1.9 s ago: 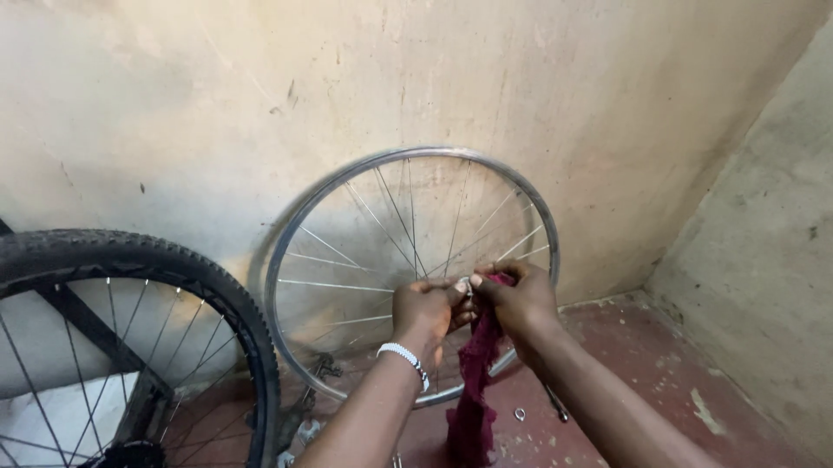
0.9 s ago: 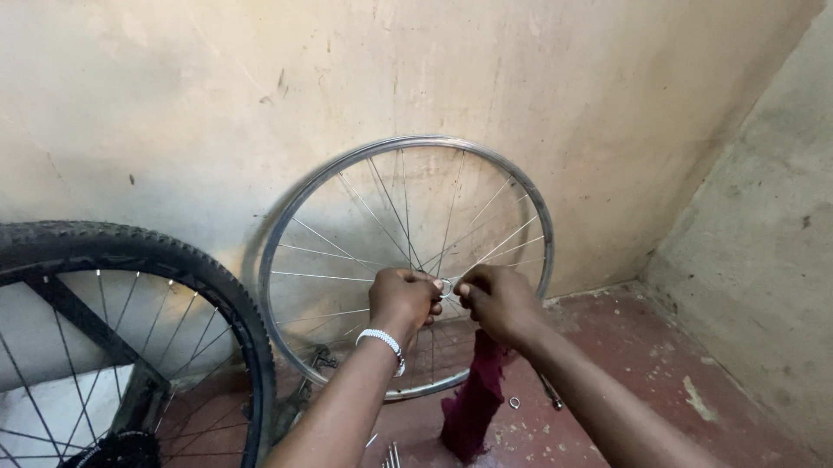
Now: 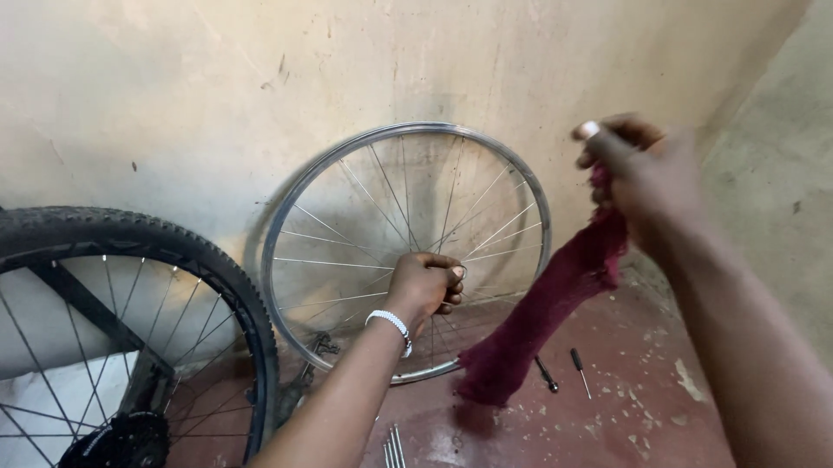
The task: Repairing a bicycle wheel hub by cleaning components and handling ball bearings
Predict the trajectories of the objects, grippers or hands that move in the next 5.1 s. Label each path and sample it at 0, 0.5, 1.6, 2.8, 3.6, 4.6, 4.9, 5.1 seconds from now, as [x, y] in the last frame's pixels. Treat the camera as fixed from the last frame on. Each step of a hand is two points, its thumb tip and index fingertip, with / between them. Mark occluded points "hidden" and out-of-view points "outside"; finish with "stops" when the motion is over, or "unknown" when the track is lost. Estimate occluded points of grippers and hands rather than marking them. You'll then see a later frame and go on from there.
maroon cloth rag: [547, 306] [595, 379] [548, 432] stops
thin metal hub ring: [459, 272] [454, 299] [429, 415] [448, 407] stops
small black-handled screwdriver: [581, 371] [581, 371] [556, 353] hidden hidden [278, 437] [361, 408] [404, 397]
long offset ring spanner: hidden hidden hidden hidden outside [346, 411] [441, 414] [465, 459]
left hand: [462, 272]/[459, 270] [451, 298]/[454, 293] [424, 405]/[420, 401] [307, 454]/[308, 451] [294, 456]/outside [292, 429]/[297, 433] [381, 422]/[368, 416] [423, 409]/[407, 380]
right hand: [581, 131]/[576, 140] [594, 239]/[592, 245] [556, 368]/[570, 372] [329, 459]/outside outside/[330, 467] [372, 419]/[380, 419] [465, 461]/[471, 453] outside

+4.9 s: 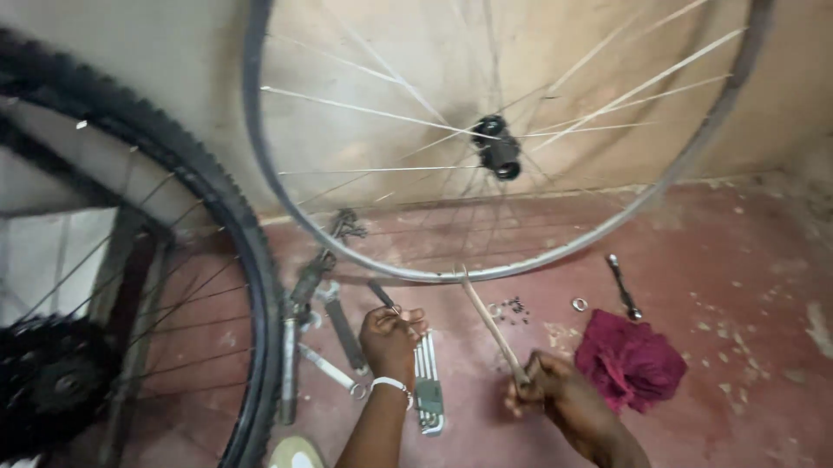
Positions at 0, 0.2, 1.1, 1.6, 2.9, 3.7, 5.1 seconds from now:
small black-handled screwdriver: [387, 300] [442, 295] [495, 273] stops
long offset ring spanner: [495, 331] [510, 376] [502, 354] [482, 342] [478, 341] [478, 341] [521, 316]
left hand: [411, 321]/[395, 313] [466, 315]/[449, 278] [504, 279]/[511, 275] [504, 280]/[508, 275] [496, 282]/[509, 270] [493, 289]/[505, 284] [494, 290]/[503, 285]
right hand: [522, 394]/[531, 386] [550, 438]/[557, 423] [518, 370]/[539, 392] [514, 333]/[510, 324] [496, 341]/[495, 308] [495, 341]/[495, 306] [512, 333]/[514, 317]

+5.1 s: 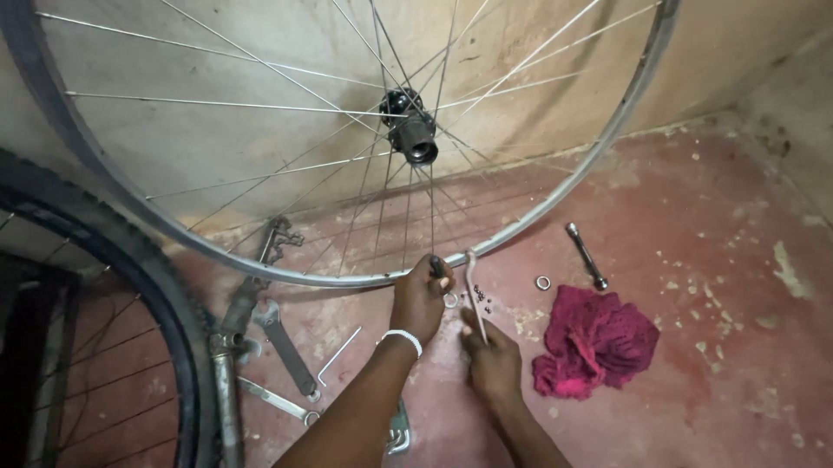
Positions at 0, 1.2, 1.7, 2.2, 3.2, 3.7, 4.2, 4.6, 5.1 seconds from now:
long offset ring spanner: [476, 309] [464, 304] [474, 311] [485, 270] [489, 314] [486, 314] [482, 314] [470, 282] [477, 265]
left hand: [439, 287]/[447, 282] [437, 287]/[449, 281] [430, 305]/[451, 287] [435, 308]/[456, 288] [432, 285]/[439, 279] [437, 283]/[445, 279] [433, 294]/[446, 282] [431, 297]/[452, 284] [427, 298]/[450, 285]
right hand: [466, 332]/[468, 312] [455, 321]/[459, 301] [471, 325]/[465, 323] [488, 305]/[494, 314] [491, 343]/[492, 360] [487, 341]/[489, 364] [483, 344]/[485, 364] [473, 314]/[477, 329] [479, 294]/[478, 311]

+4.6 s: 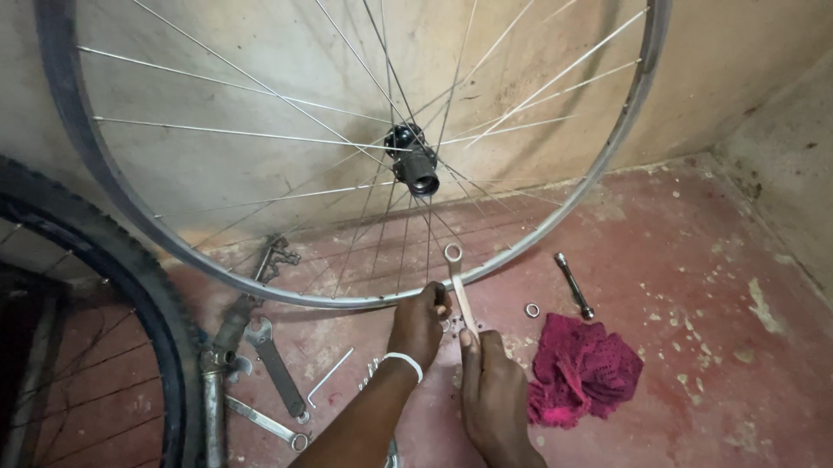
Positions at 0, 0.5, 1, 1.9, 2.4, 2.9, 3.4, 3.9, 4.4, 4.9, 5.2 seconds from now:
small black-handled screwdriver: [440, 298] [436, 296] [428, 293] [437, 296] [428, 291] [436, 285] [429, 292] [423, 288] [429, 293] [433, 292] [436, 293]
long offset ring spanner: [465, 307] [472, 291] [481, 306] [455, 309] [479, 335] [480, 347] [494, 340] stops
left hand: [426, 320]/[447, 308] [422, 321]/[445, 309] [429, 311]/[440, 304] [425, 320]/[445, 307] [432, 302]/[441, 297] [435, 304]/[432, 302] [437, 298]/[434, 296] [436, 297]/[437, 293] [440, 303]/[441, 301] [443, 304]/[448, 299] [445, 303]/[449, 301]
right hand: [467, 339]/[471, 354] [474, 320]/[472, 336] [483, 336]/[484, 361] [460, 332]/[469, 352] [475, 353]/[482, 374] [475, 363]/[483, 386] [489, 355]/[494, 382] stops

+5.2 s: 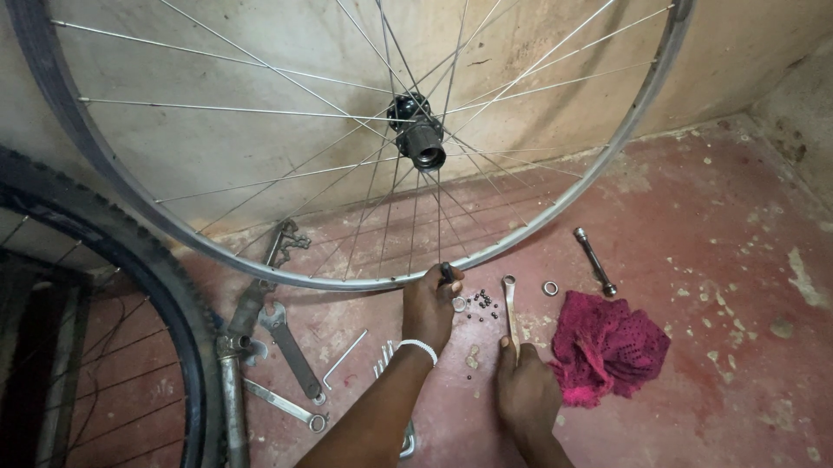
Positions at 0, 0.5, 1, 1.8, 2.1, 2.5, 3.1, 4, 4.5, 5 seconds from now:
small black-handled screwdriver: [448, 274] [454, 275] [452, 276] [458, 283] [450, 278] [395, 304] [328, 356] [306, 352] [292, 349] [292, 349]
long offset ring spanner: [513, 325] [511, 323] [485, 302] [471, 282] [467, 286] [464, 353] [354, 422] [221, 454] [250, 418] [250, 418]
hex key set in green holder: [385, 361] [385, 361] [385, 361] [385, 361] [385, 361] [385, 361] [390, 415] [264, 354] [267, 378] [267, 378]
single silver hex key: [345, 356] [345, 356] [345, 356] [345, 356] [345, 356] [345, 356] [321, 385] hidden hidden [277, 373]
flat dark-handled cone wrench: [292, 351] [292, 351] [292, 351] [292, 351] [292, 351] [292, 351] [292, 351] [271, 326] stops
silver combination wrench: [284, 403] [284, 403] [284, 403] [284, 403] [284, 403] [284, 403] [284, 403] [247, 462] outside outside
left hand: [457, 284]/[461, 282] [452, 289]/[463, 283] [446, 290]/[463, 285] [457, 296]/[467, 292] [453, 291]/[465, 287] [416, 295]/[420, 302] [355, 360]/[360, 350] [309, 366]/[274, 345] [450, 327]/[452, 294] [446, 321]/[459, 313]
right hand: [508, 340]/[516, 364] [507, 346]/[509, 366] [485, 328]/[489, 347] [476, 310]/[487, 328] [474, 318]/[484, 328] [469, 365]/[472, 373] [420, 411]/[415, 416] [470, 357]/[456, 361] [503, 328]/[500, 324] [571, 310]/[564, 298]

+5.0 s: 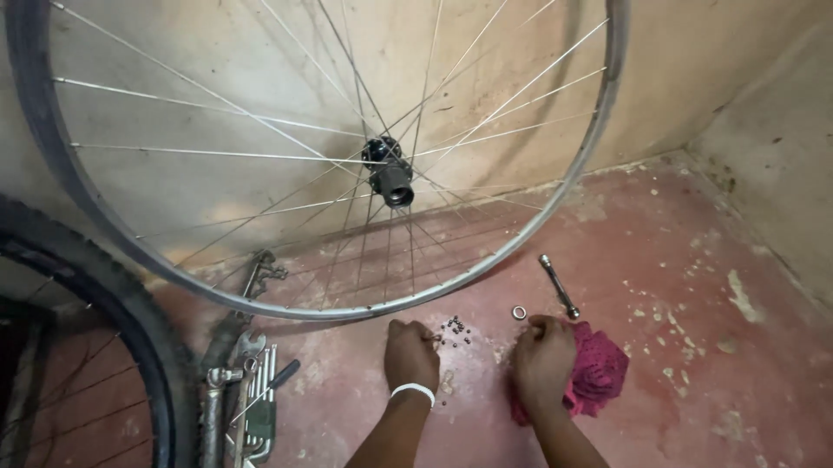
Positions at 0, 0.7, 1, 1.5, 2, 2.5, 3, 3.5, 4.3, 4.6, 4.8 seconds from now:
maroon cloth rag: [592, 371] [574, 335] [593, 393] [588, 383] outside hidden outside outside outside outside hidden
thin metal hub ring: [439, 338] [453, 297] [464, 263] [823, 338] [790, 299] hidden hidden hidden [564, 59] [511, 60] [527, 16]
left hand: [420, 347]/[432, 339] [447, 294]/[451, 299] [459, 276]/[463, 261] outside/[798, 313] outside/[719, 211] [582, 202]/[550, 188] [486, 138]/[508, 123] [482, 117]/[489, 127] [559, 99]/[533, 58] [526, 90]/[507, 112] [564, 6]/[517, 55]
right hand: [536, 333]/[530, 322] [591, 308]/[630, 349] [612, 213]/[592, 240] [540, 426]/[566, 392] [772, 216]/[738, 249] unknown

